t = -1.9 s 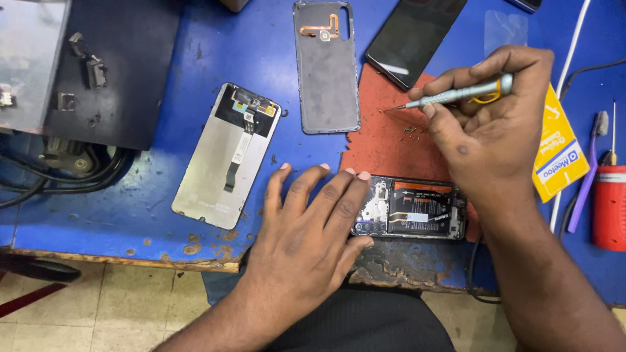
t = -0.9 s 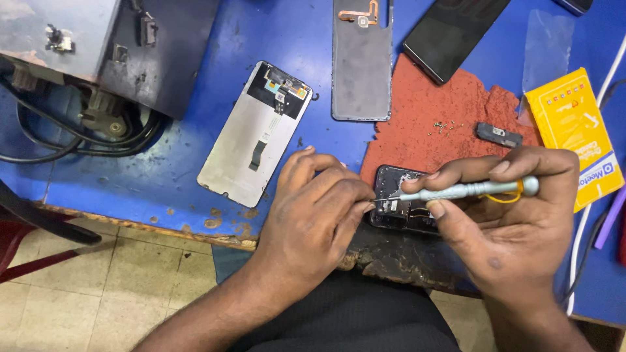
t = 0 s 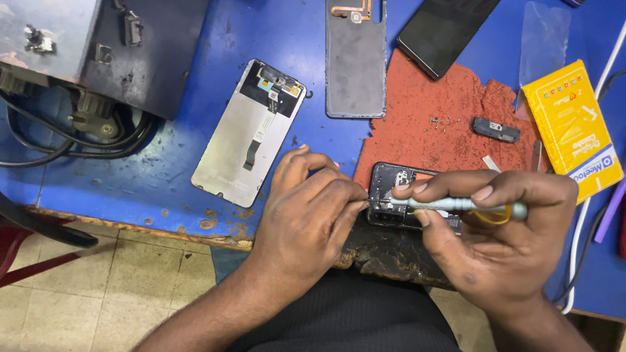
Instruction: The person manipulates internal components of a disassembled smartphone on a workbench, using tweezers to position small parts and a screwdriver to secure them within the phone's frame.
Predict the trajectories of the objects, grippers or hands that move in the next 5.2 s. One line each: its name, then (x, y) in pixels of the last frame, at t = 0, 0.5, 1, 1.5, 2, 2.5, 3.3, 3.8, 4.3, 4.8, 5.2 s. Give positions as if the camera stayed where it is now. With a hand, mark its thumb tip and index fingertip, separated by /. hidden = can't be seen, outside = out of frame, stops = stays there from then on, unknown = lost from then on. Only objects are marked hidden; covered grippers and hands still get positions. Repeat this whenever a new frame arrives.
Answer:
light blue precision screwdriver: (454, 204) (448, 207) (432, 241) (403, 239) (408, 246) (467, 189) (500, 137) (529, 131) (519, 130) (476, 170) (461, 167)
left hand: (362, 206)/(359, 196) (367, 214)/(366, 202) (374, 235)/(383, 159) (371, 231)/(382, 160) (374, 224)/(383, 160) (376, 236)/(385, 159) (355, 187)/(360, 180) (369, 198)/(372, 184) (365, 197)/(371, 181) (358, 209)/(372, 200) (357, 212)/(371, 203)
right hand: (426, 212)/(491, 193) (422, 216)/(482, 195) (411, 248)/(454, 235) (395, 248)/(430, 235) (398, 265)/(422, 263) (435, 201)/(479, 171) (473, 140)/(531, 126) (505, 135)/(559, 124) (495, 135)/(546, 125) (454, 177)/(512, 155) (439, 174)/(492, 145)

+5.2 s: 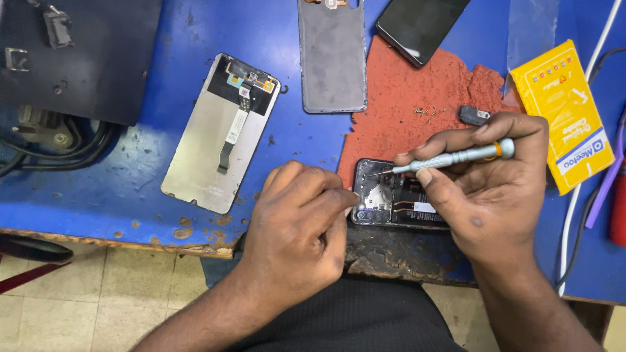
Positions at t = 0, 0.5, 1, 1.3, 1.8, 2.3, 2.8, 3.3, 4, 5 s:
light blue precision screwdriver: (450, 159) (451, 160) (451, 160) (436, 184) (419, 180) (411, 176) (557, 121) (516, 125) (469, 188) (466, 210)
left hand: (340, 210)/(353, 202) (340, 211)/(352, 201) (338, 212)/(353, 203) (340, 212)/(354, 203) (342, 218)/(357, 202) (343, 218)/(356, 202) (351, 215)/(364, 203) (359, 199)/(372, 186) (375, 203)/(372, 191) (382, 215)/(378, 187)
right hand: (426, 167)/(482, 135) (427, 171)/(482, 140) (427, 170)/(482, 139) (405, 181)/(462, 157) (387, 185)/(418, 164) (379, 182)/(416, 152) (522, 126)/(591, 109) (489, 123)/(552, 115) (445, 193)/(510, 181) (438, 212)/(520, 196)

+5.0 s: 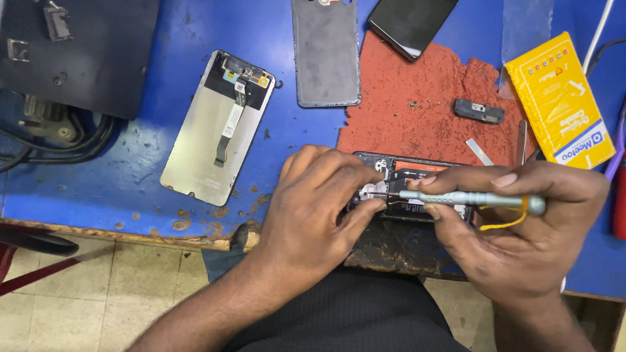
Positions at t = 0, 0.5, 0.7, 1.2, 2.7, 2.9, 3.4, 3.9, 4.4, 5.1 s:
light blue precision screwdriver: (462, 198) (457, 196) (453, 195) (446, 191) (429, 188) (429, 191) (524, 104) (536, 178) (539, 162) (465, 172)
small black speaker module: (478, 110) (478, 110) (478, 110) (478, 110) (478, 110) (478, 110) (488, 107) (478, 173) (486, 205) (457, 195)
left hand: (379, 206)/(374, 178) (365, 205)/(372, 186) (365, 206)/(372, 187) (364, 202)/(371, 187) (346, 189)/(365, 161) (353, 194)/(371, 153) (387, 223)/(403, 145) (428, 225)/(432, 155) (467, 227)/(477, 192) (427, 241)/(449, 217)
right hand: (434, 202)/(515, 183) (433, 198)/(485, 186) (428, 198)/(479, 186) (416, 200)/(458, 184) (407, 202)/(425, 169) (402, 197)/(427, 171) (506, 108)/(513, 87) (489, 178)/(496, 159) (488, 190)/(482, 177) (463, 175)/(452, 172)

